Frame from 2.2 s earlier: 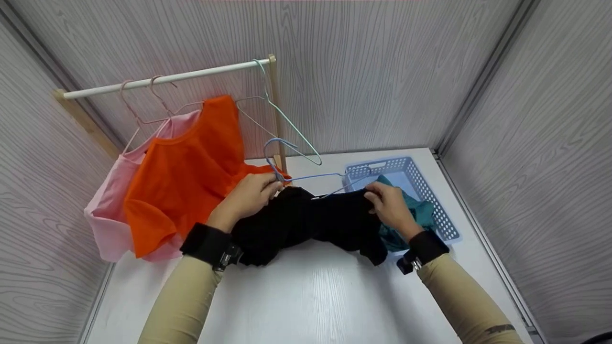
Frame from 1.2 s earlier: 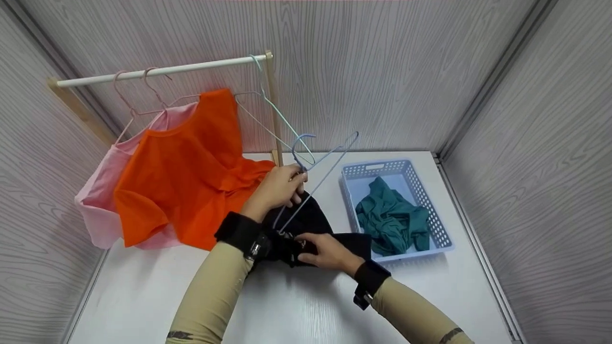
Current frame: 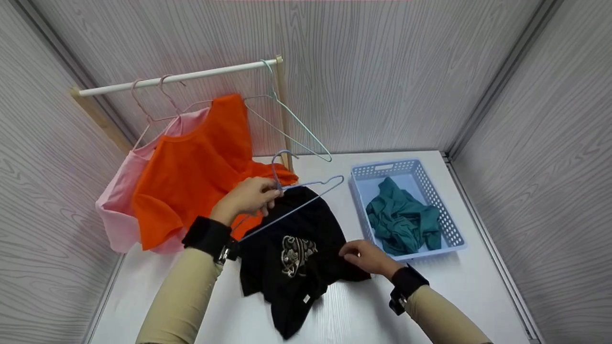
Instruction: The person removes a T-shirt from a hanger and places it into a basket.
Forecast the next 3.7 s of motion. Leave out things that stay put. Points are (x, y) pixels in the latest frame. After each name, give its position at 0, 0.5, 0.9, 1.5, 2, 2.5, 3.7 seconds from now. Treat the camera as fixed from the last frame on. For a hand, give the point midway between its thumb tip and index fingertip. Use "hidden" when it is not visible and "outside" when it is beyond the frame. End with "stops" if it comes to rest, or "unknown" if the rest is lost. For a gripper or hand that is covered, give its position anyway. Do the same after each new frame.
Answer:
black T-shirt: (296, 253) (298, 253) (296, 253) (294, 248) (292, 250) (294, 254) (319, 267)
blue hanger: (287, 196) (248, 200) (250, 147) (258, 125) (268, 125) stops
left hand: (277, 191) (247, 180) (248, 122) (256, 100) (247, 139) (252, 206) (266, 228)
right hand: (338, 251) (344, 251) (346, 250) (344, 251) (333, 247) (311, 261) (328, 265)

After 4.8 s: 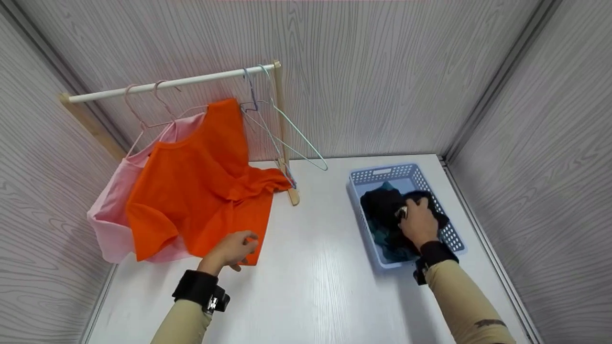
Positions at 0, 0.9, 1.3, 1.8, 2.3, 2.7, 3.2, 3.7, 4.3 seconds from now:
orange T-shirt: (198, 185) (198, 185) (198, 185) (198, 185) (204, 184) (211, 184) (204, 183) (198, 196) (228, 209)
pink hanger: (174, 120) (174, 120) (174, 120) (174, 120) (174, 120) (179, 120) (163, 108) (167, 136) (234, 164)
left hand: (255, 237) (264, 236) (259, 226) (229, 200) (157, 157) (164, 155) (143, 146) (131, 170) (183, 170)
right hand: (400, 202) (372, 232) (371, 224) (352, 221) (345, 230) (346, 235) (344, 239) (342, 242) (345, 193)

